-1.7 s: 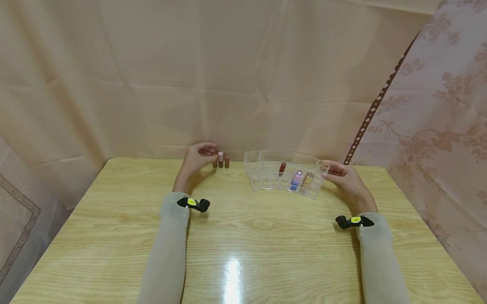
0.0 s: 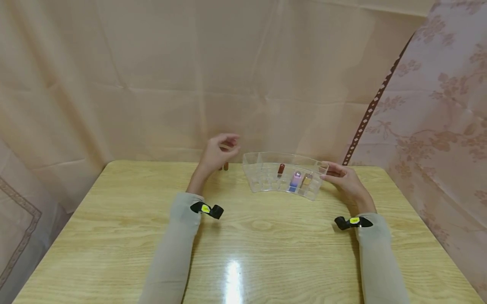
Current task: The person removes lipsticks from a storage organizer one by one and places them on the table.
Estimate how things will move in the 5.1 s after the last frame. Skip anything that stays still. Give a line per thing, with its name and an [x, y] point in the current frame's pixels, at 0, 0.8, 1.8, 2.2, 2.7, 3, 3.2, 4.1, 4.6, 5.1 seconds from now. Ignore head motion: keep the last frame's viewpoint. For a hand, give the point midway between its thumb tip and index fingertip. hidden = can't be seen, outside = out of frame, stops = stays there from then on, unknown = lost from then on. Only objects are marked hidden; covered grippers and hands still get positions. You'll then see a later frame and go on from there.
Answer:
left hand: [240, 143] [268, 150] [284, 161] [284, 164] stops

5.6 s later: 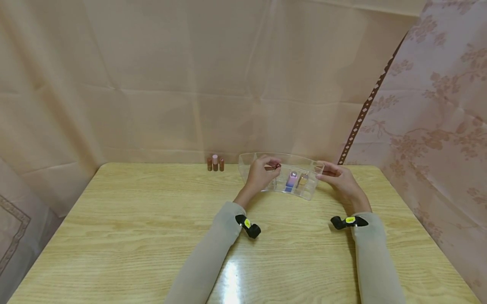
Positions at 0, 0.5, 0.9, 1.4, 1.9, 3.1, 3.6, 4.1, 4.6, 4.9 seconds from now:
dark red lipstick: [278, 169] [277, 167] [276, 166] [275, 164] [270, 161] [262, 151] [247, 147] [228, 145] [215, 145] [208, 149]
left hand: [281, 165] [280, 165] [279, 162] [278, 160] [273, 157] [264, 145] [249, 141] [228, 139] [214, 138] [209, 141]

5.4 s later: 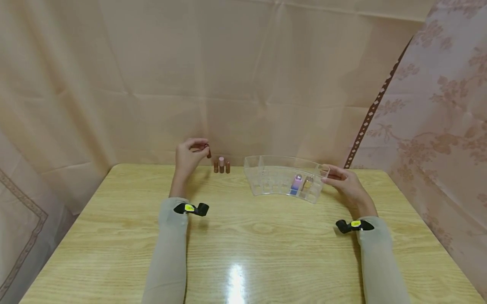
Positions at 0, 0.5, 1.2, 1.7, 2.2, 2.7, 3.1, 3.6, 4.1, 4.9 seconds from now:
dark red lipstick: [208, 152] [207, 157] [207, 162] [209, 164] stops
left hand: [209, 146] [207, 151] [209, 156] [210, 158] [210, 159] stops

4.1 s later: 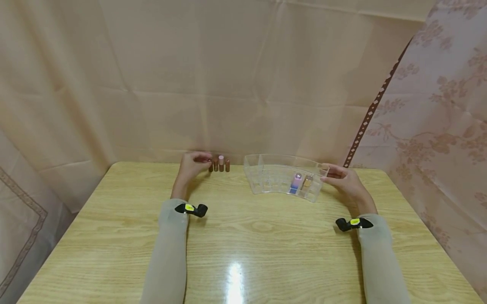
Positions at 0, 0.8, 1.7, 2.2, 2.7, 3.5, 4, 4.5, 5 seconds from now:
left hand: [211, 160] [212, 160] [212, 159] [212, 158] [209, 146] [228, 141] [247, 144] [264, 147] [279, 159]

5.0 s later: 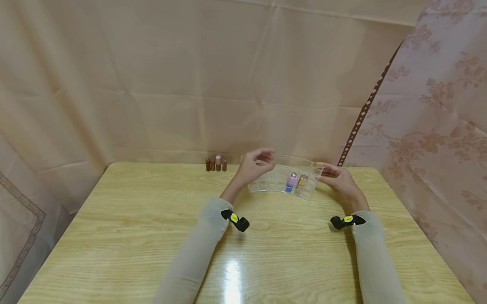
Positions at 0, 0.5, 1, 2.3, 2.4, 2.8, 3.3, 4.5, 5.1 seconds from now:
left hand: [275, 158] [285, 169] [292, 175] stops

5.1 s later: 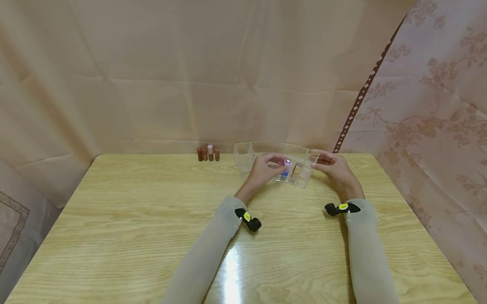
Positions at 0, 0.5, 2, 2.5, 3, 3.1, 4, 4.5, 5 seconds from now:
pink and blue lipstick: [286, 168] [287, 167] [283, 162] [274, 159] [266, 155] [265, 154] [258, 150] [252, 146] [240, 141]
left hand: [288, 164] [289, 163] [284, 159] [276, 155] [267, 150] [266, 149] [259, 145] [252, 141] [240, 135]

